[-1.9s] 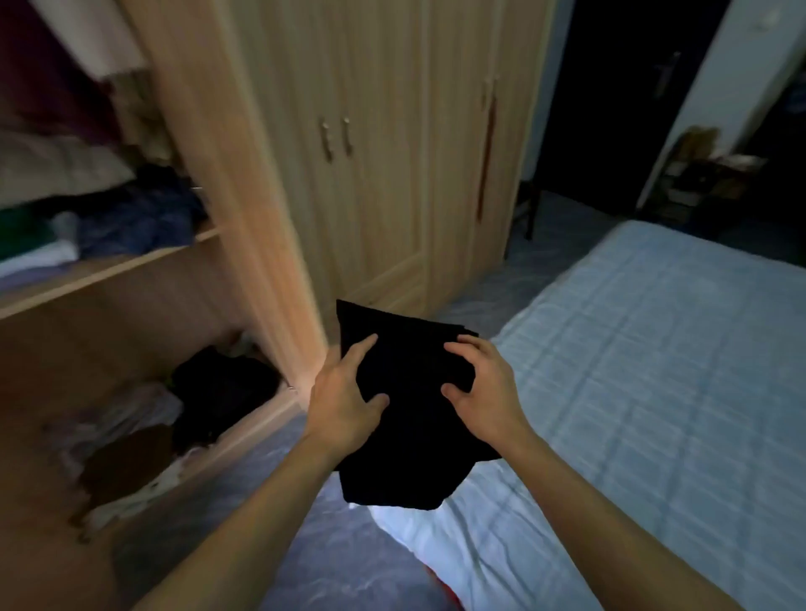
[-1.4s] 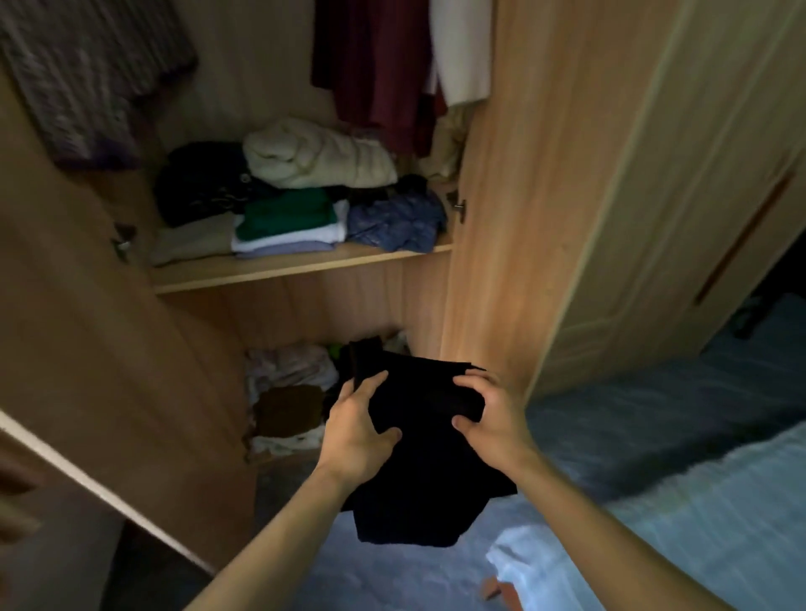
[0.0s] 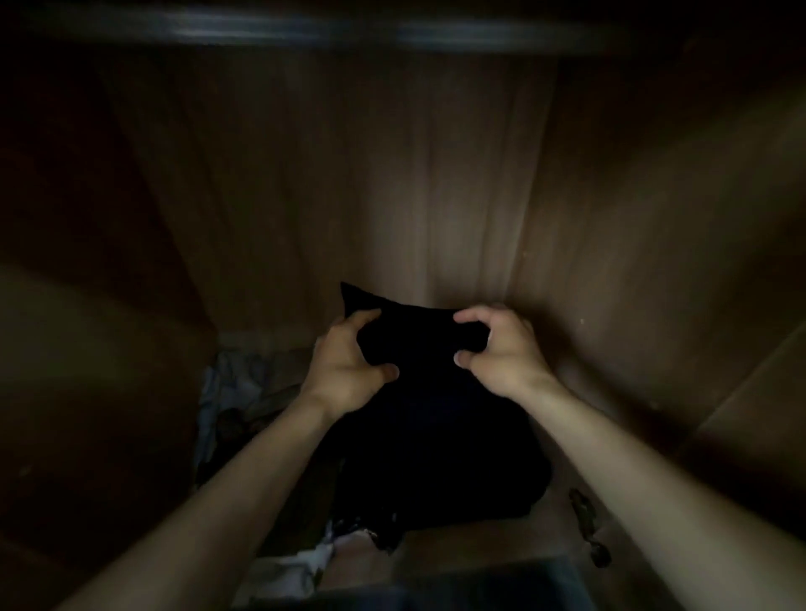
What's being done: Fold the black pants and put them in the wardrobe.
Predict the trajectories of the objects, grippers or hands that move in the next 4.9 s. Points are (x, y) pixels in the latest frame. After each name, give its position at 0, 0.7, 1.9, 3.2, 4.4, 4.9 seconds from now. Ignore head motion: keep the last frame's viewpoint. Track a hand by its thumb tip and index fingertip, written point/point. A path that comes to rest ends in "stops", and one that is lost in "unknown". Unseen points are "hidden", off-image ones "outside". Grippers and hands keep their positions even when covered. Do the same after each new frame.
folded black pants: (426, 391) (453, 418) (446, 440) (450, 431) (437, 432) (437, 432)
left hand: (398, 371)/(378, 310) (431, 406)/(415, 367) (441, 421)/(430, 389) (438, 395)/(419, 370) unknown
right hand: (456, 353)/(453, 317) (472, 390)/(471, 370) (448, 422)/(453, 390) (477, 383)/(484, 368) unknown

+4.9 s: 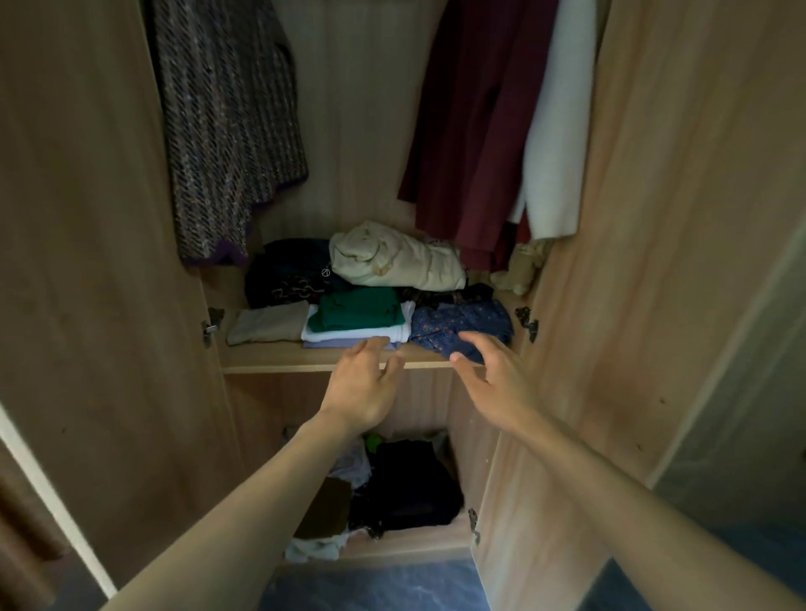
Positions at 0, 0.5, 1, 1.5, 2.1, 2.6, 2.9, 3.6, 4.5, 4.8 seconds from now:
wooden wardrobe door: (655, 290) (655, 290) (690, 253) (657, 269) (587, 254) (521, 229) (509, 222) (485, 220) stops
left hand: (398, 352)/(387, 338) (546, 319)/(525, 307) (605, 315)/(580, 300) (601, 329)/(572, 314) (582, 329)/(564, 301) (480, 300)/(465, 297) (445, 289)/(436, 285) (402, 274)/(395, 261) (391, 274)/(386, 245) (392, 272)/(388, 243)
right hand: (454, 352)/(460, 332) (650, 294)/(647, 263) (754, 300)/(794, 236) (702, 312)/(739, 263) (607, 296)/(618, 247) (470, 284)/(495, 222) (446, 267)/(479, 198) (418, 265)/(437, 201) (427, 257)/(429, 204) (425, 258)/(427, 204)

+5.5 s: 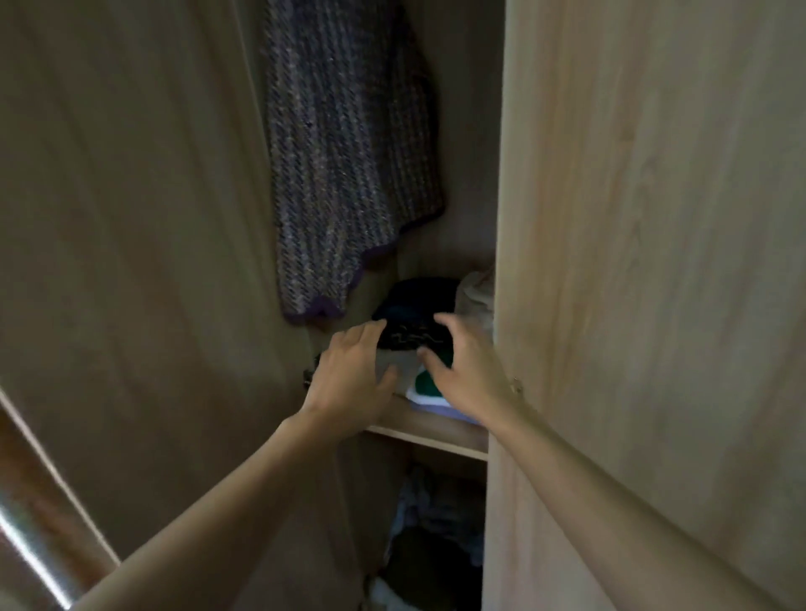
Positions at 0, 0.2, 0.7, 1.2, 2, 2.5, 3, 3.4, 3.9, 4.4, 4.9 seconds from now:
wooden wardrobe door: (145, 277) (145, 277) (168, 277) (171, 288) (290, 277) (350, 271) (368, 265) (373, 242) (374, 238) (374, 248) (374, 248)
left hand: (394, 366)/(380, 317) (314, 363)/(301, 314) (15, 377)/outside outside/(5, 335) (228, 357)/(248, 302) (383, 334)/(386, 278) (428, 347)/(420, 265) (447, 325)/(443, 255) (437, 312)/(452, 254) (439, 309)/(454, 256) (415, 313)/(407, 274)
right hand: (419, 346)/(434, 311) (352, 349)/(370, 313) (155, 389)/(196, 337) (164, 414)/(175, 347) (300, 397)/(344, 332) (403, 364)/(430, 307) (452, 332)/(498, 273) (475, 310)/(541, 241) (470, 308)/(542, 231) (477, 312)/(543, 235) (495, 329)/(527, 289)

